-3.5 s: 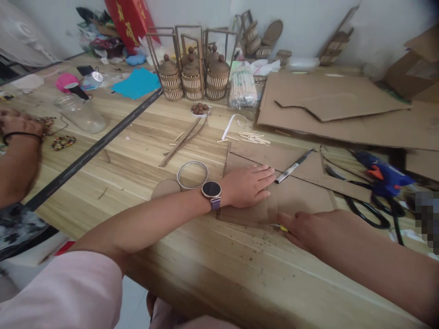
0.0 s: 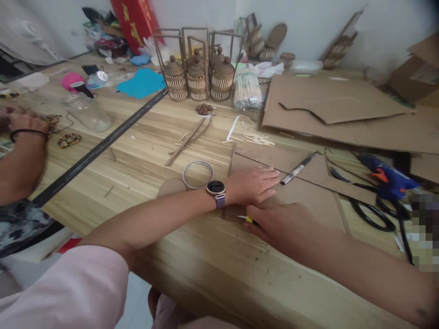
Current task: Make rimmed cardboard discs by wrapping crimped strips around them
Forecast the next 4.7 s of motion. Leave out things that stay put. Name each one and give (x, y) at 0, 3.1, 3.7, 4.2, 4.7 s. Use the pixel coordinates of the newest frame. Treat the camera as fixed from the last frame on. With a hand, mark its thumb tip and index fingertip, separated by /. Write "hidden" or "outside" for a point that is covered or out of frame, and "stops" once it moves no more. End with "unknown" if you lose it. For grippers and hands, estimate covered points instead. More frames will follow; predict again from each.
yellow and black utility knife: (249, 219) (250, 220) (314, 197) (342, 200) (342, 200)
right hand: (250, 222)/(259, 226) (263, 215)/(262, 222) (311, 198)/(312, 193) (352, 229)/(350, 239) (352, 235)/(341, 235)

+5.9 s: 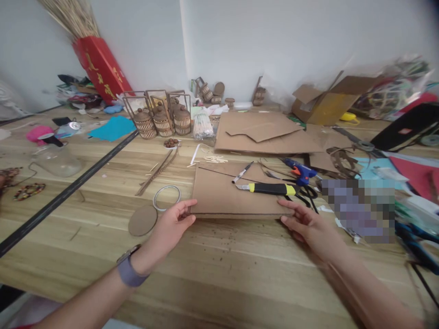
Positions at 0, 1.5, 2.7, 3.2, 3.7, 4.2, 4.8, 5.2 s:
yellow and black utility knife: (268, 188) (305, 223) (272, 255) (328, 236) (317, 238) (320, 243) (319, 249) (304, 254)
slit brown cardboard sheet: (237, 191) (234, 200) stops
left hand: (194, 215)/(197, 202) (225, 236)/(238, 236) (277, 259)/(281, 250) (238, 222)/(240, 220) (226, 230)/(234, 206) (232, 222)/(236, 205) stops
right hand: (277, 215)/(276, 202) (308, 238)/(298, 236) (264, 262)/(252, 244) (339, 248)/(328, 228) (324, 246)/(309, 227) (323, 250)/(312, 233) (321, 257)/(311, 237) (308, 264)/(298, 242)

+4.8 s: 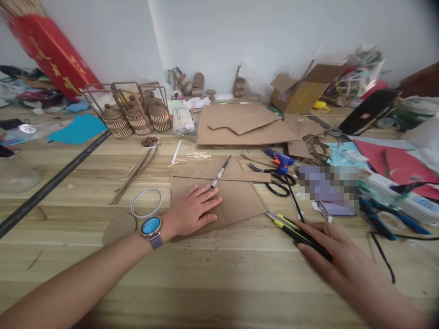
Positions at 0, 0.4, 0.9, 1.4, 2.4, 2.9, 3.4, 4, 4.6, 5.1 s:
yellow and black utility knife: (298, 235) (285, 243) (280, 238) (271, 242) (238, 251) (223, 264) (202, 267) (191, 267) (179, 275) (187, 282)
left hand: (217, 216)/(222, 200) (217, 216)/(221, 199) (222, 210)/(225, 199) (221, 208)/(225, 199) (212, 203)/(220, 196) (212, 202)/(220, 196) (213, 202)/(221, 196) (214, 202)/(221, 197) (214, 206)/(222, 200) (213, 209)/(222, 204)
right hand: (300, 241)/(292, 222) (289, 250)/(280, 230) (287, 246)/(280, 227) (280, 252)/(273, 231) (257, 264)/(250, 239) (246, 270)/(239, 244) (236, 274)/(226, 249) (233, 266)/(219, 248) (228, 272)/(211, 252) (238, 266)/(217, 252)

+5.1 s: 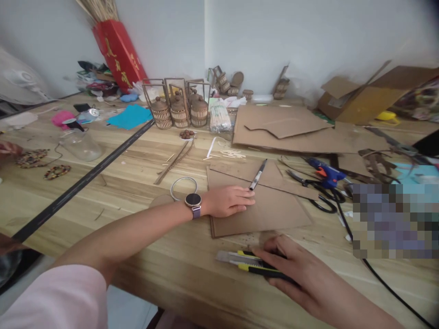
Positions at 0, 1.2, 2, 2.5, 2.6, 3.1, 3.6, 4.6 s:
yellow and black utility knife: (255, 264) (308, 201) stops
slit brown cardboard sheet: (256, 197) (257, 188) (253, 192) (249, 194) stops
narrow cardboard strip: hidden (259, 227) (257, 247) (299, 224) (296, 222) (279, 205) (292, 221) (258, 190)
left hand: (246, 208)/(256, 205) (216, 197)/(213, 180) (208, 203)/(214, 187) (257, 244)/(260, 250) (284, 266)/(286, 282) (272, 246)/(274, 258) (272, 252)/(272, 270) (263, 232)/(260, 240)
right hand: (272, 271)/(250, 250) (316, 224)/(314, 225) (271, 241)/(269, 250) (309, 193)/(287, 199) (303, 194)/(281, 199) (284, 214)/(263, 213) (303, 204)/(287, 209) (281, 218)/(278, 219)

